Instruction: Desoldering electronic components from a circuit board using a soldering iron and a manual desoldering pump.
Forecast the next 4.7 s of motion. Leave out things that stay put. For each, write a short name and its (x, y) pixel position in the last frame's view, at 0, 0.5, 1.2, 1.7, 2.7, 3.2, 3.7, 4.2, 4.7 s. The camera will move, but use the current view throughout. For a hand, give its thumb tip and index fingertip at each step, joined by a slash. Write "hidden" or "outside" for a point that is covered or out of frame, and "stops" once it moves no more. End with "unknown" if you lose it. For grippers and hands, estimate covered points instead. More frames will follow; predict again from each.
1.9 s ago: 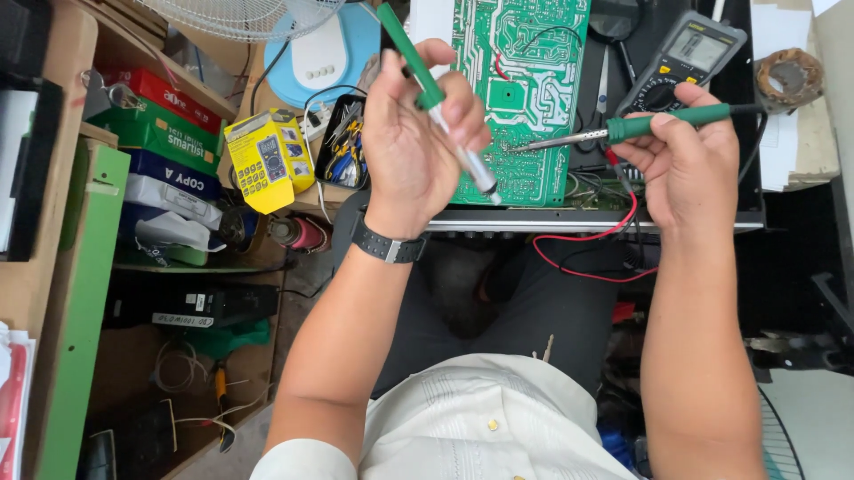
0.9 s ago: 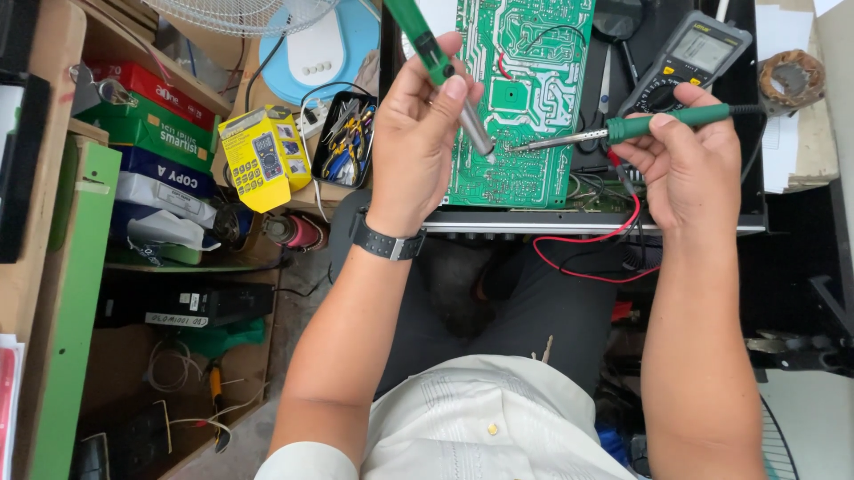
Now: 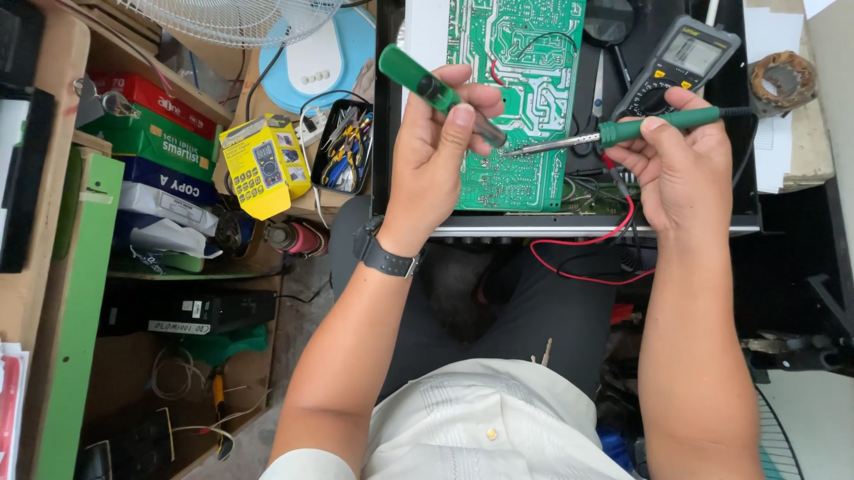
green and silver desoldering pump: (444, 99) (439, 114) (447, 118) (451, 118) (500, 137) (420, 97) (397, 129) (407, 127) (431, 90)
green-handled soldering iron: (614, 132) (614, 132) (614, 133) (614, 133) (641, 130) (629, 134) (621, 134) stops
left hand: (465, 111)/(467, 74) (460, 123)/(460, 95) (469, 126)/(471, 104) (473, 128)/(475, 106) (515, 155)/(513, 131) (429, 95)/(434, 73) (313, 70)/(393, 157) (387, 86)/(418, 121) (454, 95)/(443, 61)
right hand: (650, 123)/(669, 95) (651, 123)/(668, 96) (651, 124)/(669, 96) (651, 123)/(668, 95) (685, 124)/(702, 93) (670, 125)/(686, 94) (661, 123)/(676, 94) stops

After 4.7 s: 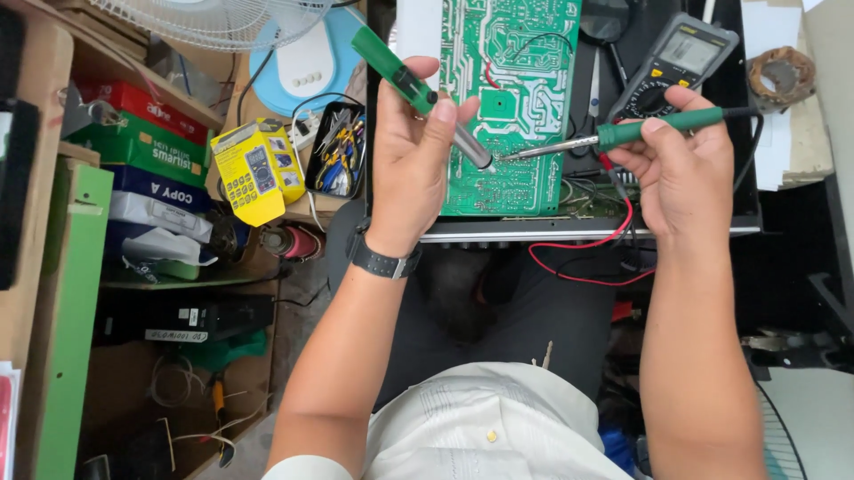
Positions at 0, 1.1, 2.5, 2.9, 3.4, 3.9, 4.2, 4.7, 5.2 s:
green and silver desoldering pump: (424, 99) (429, 130) (421, 127) (421, 128) (419, 129) (418, 130) (419, 131) stops
left hand: (448, 104)/(436, 68) (451, 136)/(442, 116) (443, 133)/(428, 110) (445, 134)/(429, 111) (441, 135)/(429, 116) (440, 136)/(430, 118) (441, 136)/(432, 119) (442, 136)/(433, 120) (447, 139)/(438, 121)

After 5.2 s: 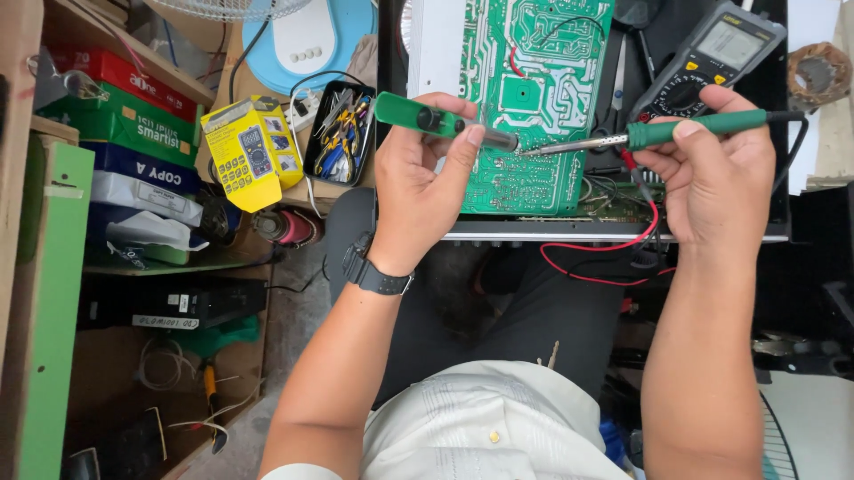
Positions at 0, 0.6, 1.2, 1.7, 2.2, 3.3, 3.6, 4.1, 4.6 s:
green and silver desoldering pump: (448, 125) (434, 116) (447, 125) (455, 128) (488, 148) (430, 118) stops
green-handled soldering iron: (642, 135) (641, 134) (640, 137) (640, 136) (640, 137) (658, 138) (648, 139) (645, 142) (706, 125)
left hand: (474, 132)/(464, 112) (456, 114)/(447, 98) (468, 125)/(468, 114) (477, 129)/(476, 117) (514, 157)/(517, 144) (450, 119)/(446, 100) (452, 120)/(448, 100) stops
right hand: (686, 127)/(705, 97) (684, 127)/(706, 96) (682, 128)/(705, 96) (682, 128)/(705, 96) (683, 129)/(704, 96) (712, 124)/(731, 94) (699, 121)/(724, 94) (694, 122)/(722, 94) (777, 115)/(777, 100)

